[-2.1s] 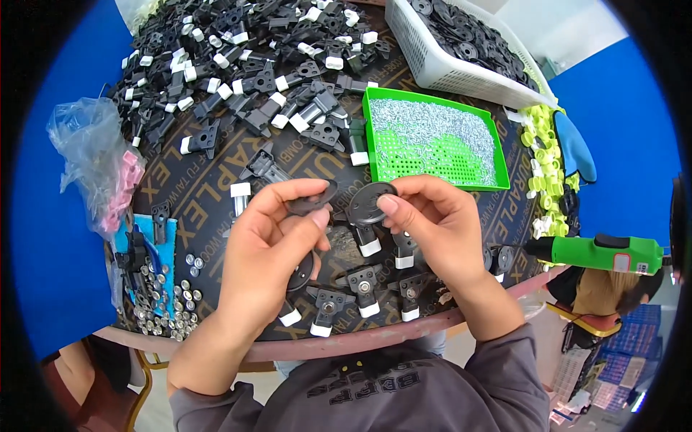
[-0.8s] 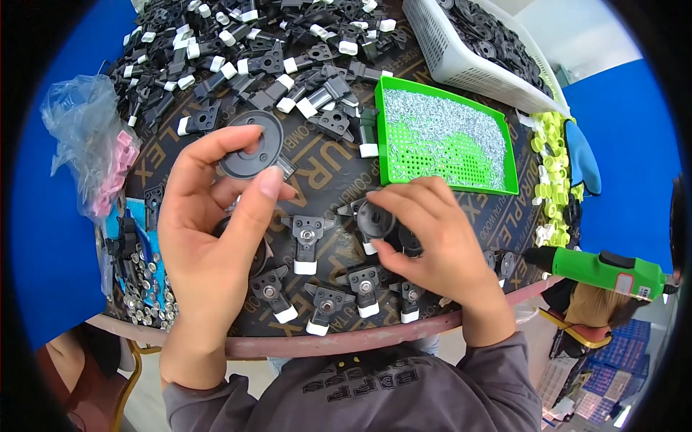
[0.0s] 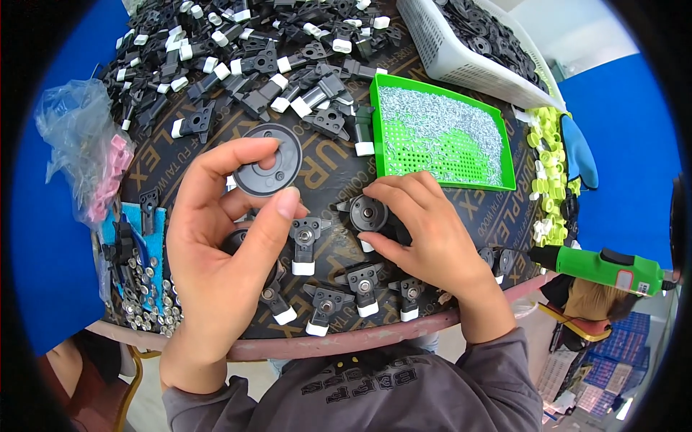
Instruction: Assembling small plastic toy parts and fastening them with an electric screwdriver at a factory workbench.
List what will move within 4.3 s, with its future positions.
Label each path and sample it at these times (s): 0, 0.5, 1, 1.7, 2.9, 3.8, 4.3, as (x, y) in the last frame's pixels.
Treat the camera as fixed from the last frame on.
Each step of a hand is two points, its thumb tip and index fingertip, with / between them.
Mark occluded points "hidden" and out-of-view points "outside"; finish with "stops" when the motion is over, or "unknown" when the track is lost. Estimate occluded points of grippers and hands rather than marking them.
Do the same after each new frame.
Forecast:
black plastic disc: (265, 160) (323, 195) (348, 217) (310, 233) hidden (304, 237) (304, 237)
black plastic disc: (247, 253) (269, 255) (289, 287) hidden (329, 218) (368, 286) (362, 284)
left hand: (290, 198)/(268, 145) (331, 238)/(320, 194) (338, 245)/(327, 188) (253, 192)/(255, 162) (328, 218)/(325, 194) (250, 169)/(247, 122) (329, 327)/(338, 302)
right hand: (372, 237)/(372, 190) (372, 243)/(376, 183) (371, 244)/(366, 235) (325, 259)/(308, 211) (351, 212)/(343, 197) (379, 312)/(363, 274) (372, 303)/(354, 265)

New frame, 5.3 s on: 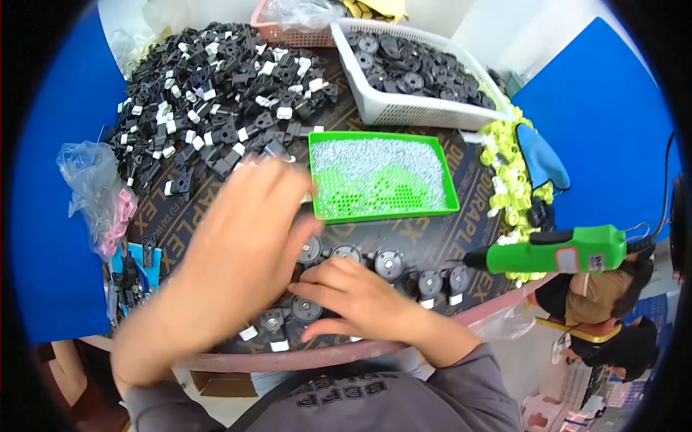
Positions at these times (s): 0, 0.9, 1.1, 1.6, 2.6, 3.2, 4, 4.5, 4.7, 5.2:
black plastic disc: hidden hidden (397, 88) (400, 276) (350, 314) (347, 314) (342, 315) (342, 315) (342, 315) hidden
black plastic disc: hidden hidden (373, 114) (315, 274) (239, 237) (232, 319) (272, 362) (265, 328) (267, 323) (271, 328)
left hand: (305, 222)/(307, 197) (394, 49)/(387, 50) (392, 101)/(384, 100) (333, 262)/(345, 241) (236, 227)/(255, 207) (217, 310)/(225, 294) (286, 369)/(273, 366) (285, 353)/(248, 302) (286, 349)/(248, 297) (360, 160)/(372, 120)
right hand: (311, 336)/(296, 289) (311, 306)/(314, 297) (410, 223)/(412, 205) (395, 272)/(402, 255) (357, 339)/(353, 302) (250, 319)/(251, 310) (289, 376)/(271, 355) (289, 341)/(255, 310) (290, 336)/(257, 306) (316, 318)/(322, 309)

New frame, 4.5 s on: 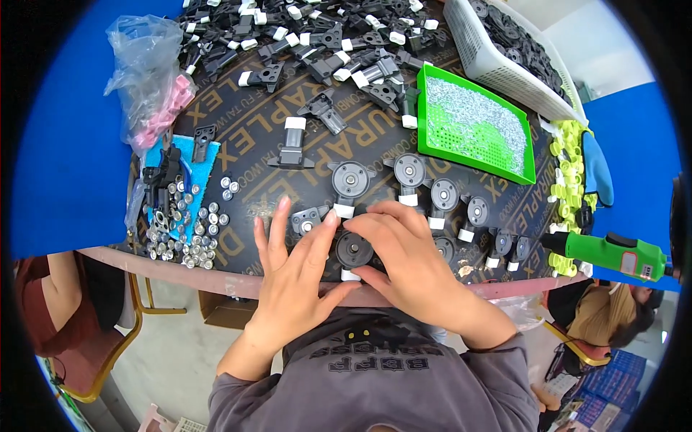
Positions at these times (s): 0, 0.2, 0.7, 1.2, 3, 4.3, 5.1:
green electric screwdriver: (611, 255) (611, 255) (611, 255) (611, 255) (611, 255) (611, 255) (630, 226)
left hand: (348, 284)/(336, 215) (351, 280)/(339, 209) (500, 104)/(517, 76) (492, 56)/(492, 43) (325, 274)/(275, 195) (316, 264)/(269, 181) (416, 216)/(445, 194)
right hand: (367, 270)/(351, 224) (368, 265)/(351, 220) (412, 247)/(426, 237) (405, 270)/(416, 260) (332, 257)/(320, 218) (338, 258)/(326, 210) (586, 212)/(610, 191)

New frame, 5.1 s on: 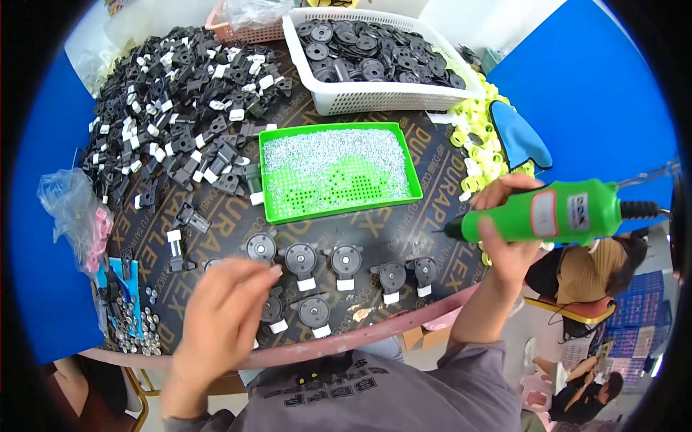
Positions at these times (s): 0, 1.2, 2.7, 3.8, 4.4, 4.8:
green electric screwdriver: (538, 215) (533, 186) (530, 190) (525, 185) stops
left hand: (262, 294)/(274, 272) (362, 158)/(332, 187) (363, 204)/(369, 198) (386, 184)/(393, 178) (315, 220)/(321, 195) (348, 214)/(357, 201)
right hand: (476, 216)/(502, 177) (495, 167)/(505, 153) (485, 171)/(495, 154) (481, 167)/(491, 150) stops

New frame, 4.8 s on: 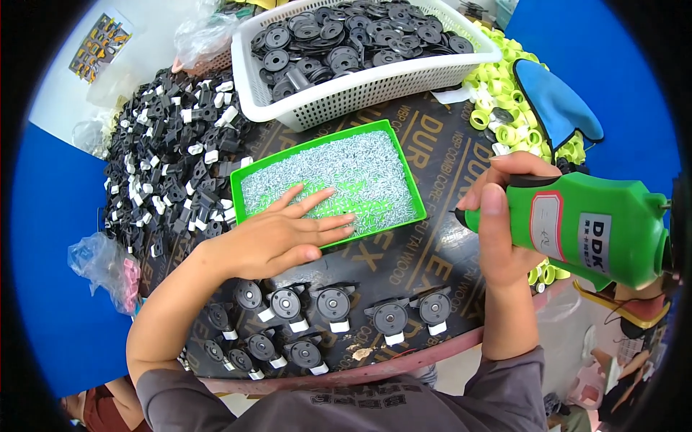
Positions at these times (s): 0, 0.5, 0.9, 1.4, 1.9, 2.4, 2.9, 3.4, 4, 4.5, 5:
green electric screwdriver: (555, 222) (560, 218) (551, 218) (547, 221) (563, 217) (562, 205) (556, 204) (550, 206) (552, 218) stops
left hand: (323, 258)/(349, 229) (352, 217)/(371, 176) (357, 252)/(379, 206) (335, 255)/(354, 206) (276, 254)/(291, 234) (304, 249)/(315, 199) (292, 271)/(304, 245) (315, 285)/(336, 234) (384, 256)/(394, 223) (390, 188)/(395, 216) (378, 151)/(398, 196)
right hand: (481, 184)/(498, 154) (488, 180)/(506, 151) (478, 180)/(494, 150) (474, 183)/(491, 154) (491, 179)/(508, 150) (493, 171)/(504, 145) (488, 172)/(500, 148) (484, 174)/(498, 147) (478, 180)/(496, 151) unknown

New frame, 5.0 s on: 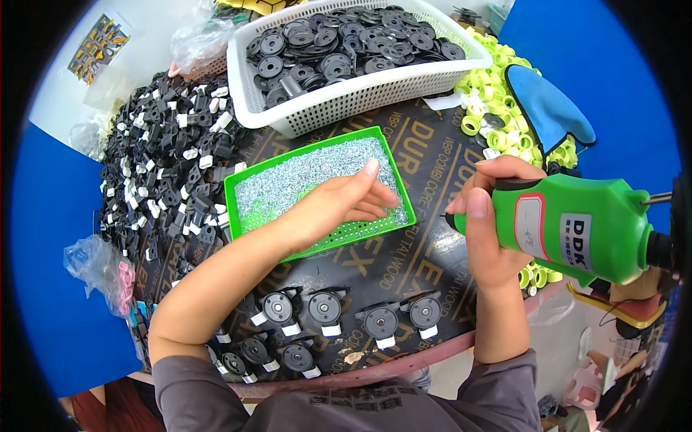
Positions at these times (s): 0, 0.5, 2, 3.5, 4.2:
green electric screwdriver: (541, 224) (542, 218) (479, 221) (452, 405) (462, 428)
left hand: (369, 157)/(389, 201) (354, 166)/(383, 196) (363, 355)/(362, 326) (387, 338)/(380, 303) (381, 334)/(374, 327)
right hand: (468, 187)/(486, 158) (472, 184)/(489, 156) (398, 210)/(415, 171) (412, 394)/(438, 363) outside

